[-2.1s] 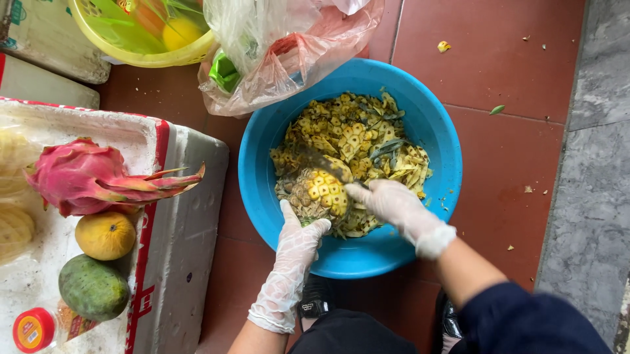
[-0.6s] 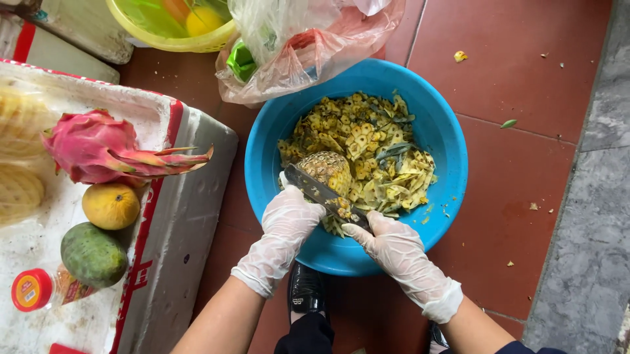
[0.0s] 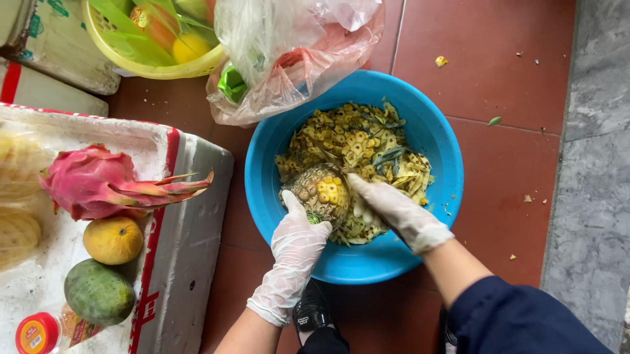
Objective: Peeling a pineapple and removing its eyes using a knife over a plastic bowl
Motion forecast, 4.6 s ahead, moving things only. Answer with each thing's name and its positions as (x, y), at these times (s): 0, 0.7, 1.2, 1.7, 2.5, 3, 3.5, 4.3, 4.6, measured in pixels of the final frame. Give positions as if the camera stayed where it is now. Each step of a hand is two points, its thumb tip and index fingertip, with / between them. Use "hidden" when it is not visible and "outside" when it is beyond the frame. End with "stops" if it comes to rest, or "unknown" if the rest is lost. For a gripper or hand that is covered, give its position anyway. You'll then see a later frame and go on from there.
pineapple: (321, 195) (332, 172) (327, 181) (324, 182) (321, 187) (328, 174) (328, 169) (326, 169) (331, 185)
knife with wooden handle: (346, 175) (355, 195) (341, 176) (341, 157) (366, 168) (348, 193) (344, 198) (346, 198) (357, 165)
left hand: (328, 224)/(282, 192) (333, 212)/(289, 175) (326, 213)/(285, 178) (323, 219)/(283, 180) (321, 220)/(277, 200) (333, 210)/(283, 174) (327, 206)/(307, 197) (325, 208)/(283, 173) (335, 224)/(295, 178)
right hand: (348, 176)/(357, 211) (369, 212)/(387, 219) (348, 185)/(366, 206) (345, 168)/(365, 192) (365, 158)/(364, 196) (357, 205)/(371, 219) (356, 216)/(384, 220) (357, 213)/(382, 222) (363, 169)/(380, 202)

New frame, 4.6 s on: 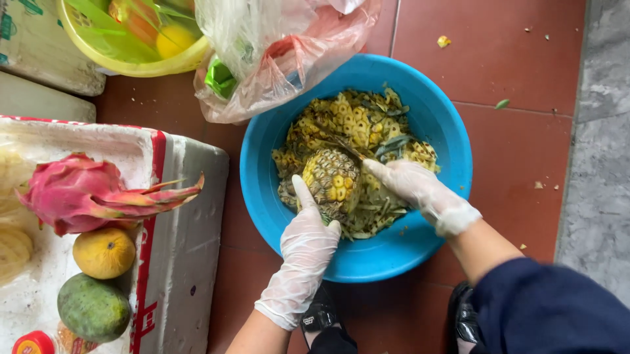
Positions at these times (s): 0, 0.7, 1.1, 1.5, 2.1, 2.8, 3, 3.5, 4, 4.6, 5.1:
pineapple: (331, 181) (335, 160) (334, 161) (329, 169) (327, 170) (322, 177) (322, 177) (300, 194) (300, 187) (326, 177) (329, 167)
knife with wooden handle: (358, 156) (353, 183) (355, 184) (333, 149) (347, 144) (359, 157) (382, 157) (390, 172) (367, 138) (381, 154) (347, 196)
left hand: (337, 222)/(293, 175) (331, 197)/(287, 162) (331, 199)/(286, 164) (332, 202)/(287, 165) (327, 205)/(284, 171) (320, 217)/(282, 178) (317, 215)/(281, 181) (296, 235)/(256, 203) (295, 226)/(248, 187) (328, 205)/(286, 171) (326, 202)/(285, 173)
right hand: (365, 161)/(384, 195) (360, 200)/(382, 213) (365, 201)/(384, 215) (343, 159)/(361, 193) (348, 150)/(365, 185) (358, 154)/(366, 191) (386, 150)/(381, 192) (393, 174)/(396, 213) (370, 143)/(413, 169) (393, 165)/(400, 197) (357, 216)/(379, 224)

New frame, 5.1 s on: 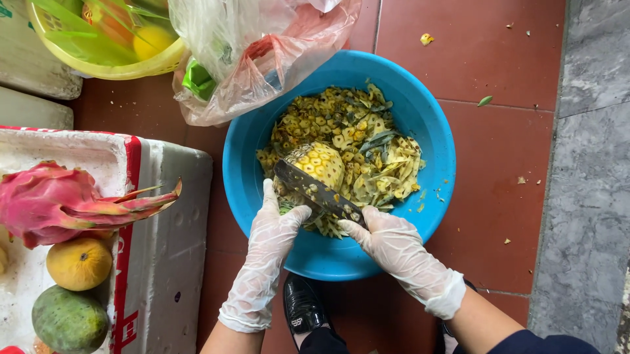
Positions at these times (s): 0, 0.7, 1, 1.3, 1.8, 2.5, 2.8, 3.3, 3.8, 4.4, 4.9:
pineapple: (313, 173) (309, 185) (308, 183) (307, 184) (309, 182) (318, 174) (314, 179) (307, 187) (303, 193) (301, 196) (293, 201)
knife with wooden handle: (333, 202) (330, 173) (338, 184) (338, 165) (352, 181) (322, 176) (330, 191) (324, 181) (321, 163) (339, 171) (367, 184)
left hand: (311, 208)/(270, 180) (311, 217)/(270, 183) (309, 216)/(270, 184) (307, 217)/(269, 184) (311, 214)/(268, 164) (317, 205)/(275, 172) (310, 215)/(269, 181) (307, 226)/(267, 190) (301, 231)/(261, 192) (298, 240)/(255, 204) (289, 239)/(239, 199)
right hand: (342, 222)/(365, 228) (334, 184)/(351, 205) (346, 201)/(362, 228) (340, 174)/(355, 206) (362, 191)/(369, 219) (335, 189)/(356, 210) (344, 206)/(362, 227) (333, 193)/(352, 210) (330, 177)/(347, 207) (337, 161)/(348, 201) (367, 176)/(379, 220)

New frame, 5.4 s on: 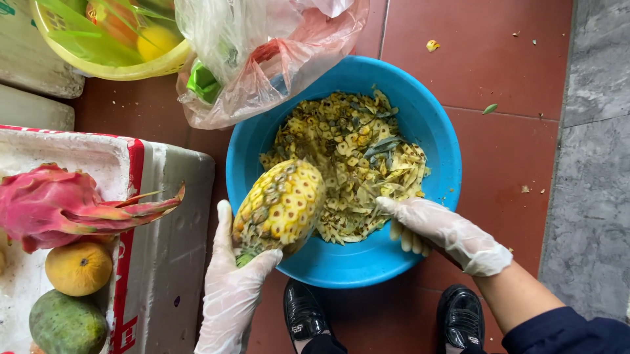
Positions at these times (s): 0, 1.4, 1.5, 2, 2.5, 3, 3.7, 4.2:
pineapple: (282, 206) (312, 171) (314, 173) (307, 183) (305, 189) (305, 192) (318, 174) (318, 173)
knife with wooden handle: (379, 203) (314, 173) (318, 175) (323, 164) (328, 163) (335, 159) (340, 202) (337, 198)
left hand: (277, 255)/(222, 202) (312, 210)/(264, 180) (312, 212)/(264, 182) (309, 221)/(265, 186) (305, 227)/(263, 189) (302, 239)/(262, 196) (315, 219)/(275, 174) (320, 213)/(282, 183)
right hand: (376, 196)/(394, 238) (325, 190)/(353, 200) (328, 193)/(353, 206) (329, 177)/(350, 199) (333, 170)/(352, 200) (335, 164)/(348, 198) (358, 226)/(380, 231) (348, 215)/(378, 225)

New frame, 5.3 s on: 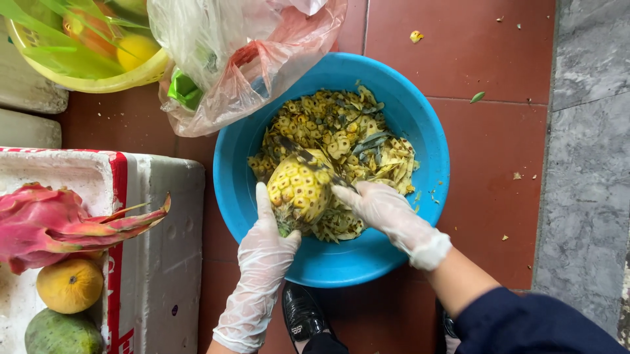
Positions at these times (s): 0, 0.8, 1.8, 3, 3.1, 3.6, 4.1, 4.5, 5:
knife with wooden handle: (325, 171) (356, 173) (341, 183) (334, 185) (330, 193) (337, 179) (327, 166) (332, 193) (333, 188)
left hand: (298, 236)/(258, 186) (291, 249)/(259, 199) (304, 243)/(269, 186) (301, 227)/(261, 190) (301, 226)/(260, 189) (301, 228)/(260, 190) (301, 232)/(259, 194) (303, 231)/(261, 191) (301, 220)/(262, 192)
right hand: (334, 186)/(356, 211) (350, 163)/(354, 206) (356, 198)/(374, 227) (349, 200)/(370, 218) (344, 219)/(367, 232) (344, 198)/(366, 226) (332, 176)/(354, 205) (343, 212)/(367, 225) (344, 206)/(364, 237)

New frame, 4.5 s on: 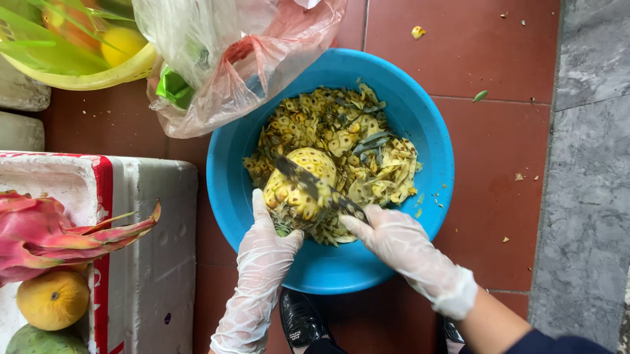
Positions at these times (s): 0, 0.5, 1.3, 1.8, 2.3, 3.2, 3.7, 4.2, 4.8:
knife with wooden handle: (330, 194) (331, 188) (334, 212) (340, 164) (326, 193) (352, 161) (439, 183) (499, 196) (449, 149)
left hand: (300, 233)/(255, 191) (297, 221)/(257, 192) (300, 219)/(277, 208) (302, 222)/(279, 211) (304, 219)/(295, 218) (308, 222)/(300, 219) (306, 222)/(296, 217) (301, 222)/(295, 217) (301, 221)/(295, 215)
right hand: (342, 213)/(366, 226) (343, 208)/(363, 238) (352, 235)/(375, 243) (343, 174)/(360, 206) (338, 210)/(364, 219) (341, 172)/(363, 194) (440, 178)/(448, 210) (509, 191)/(537, 224) (491, 175)/(475, 148)

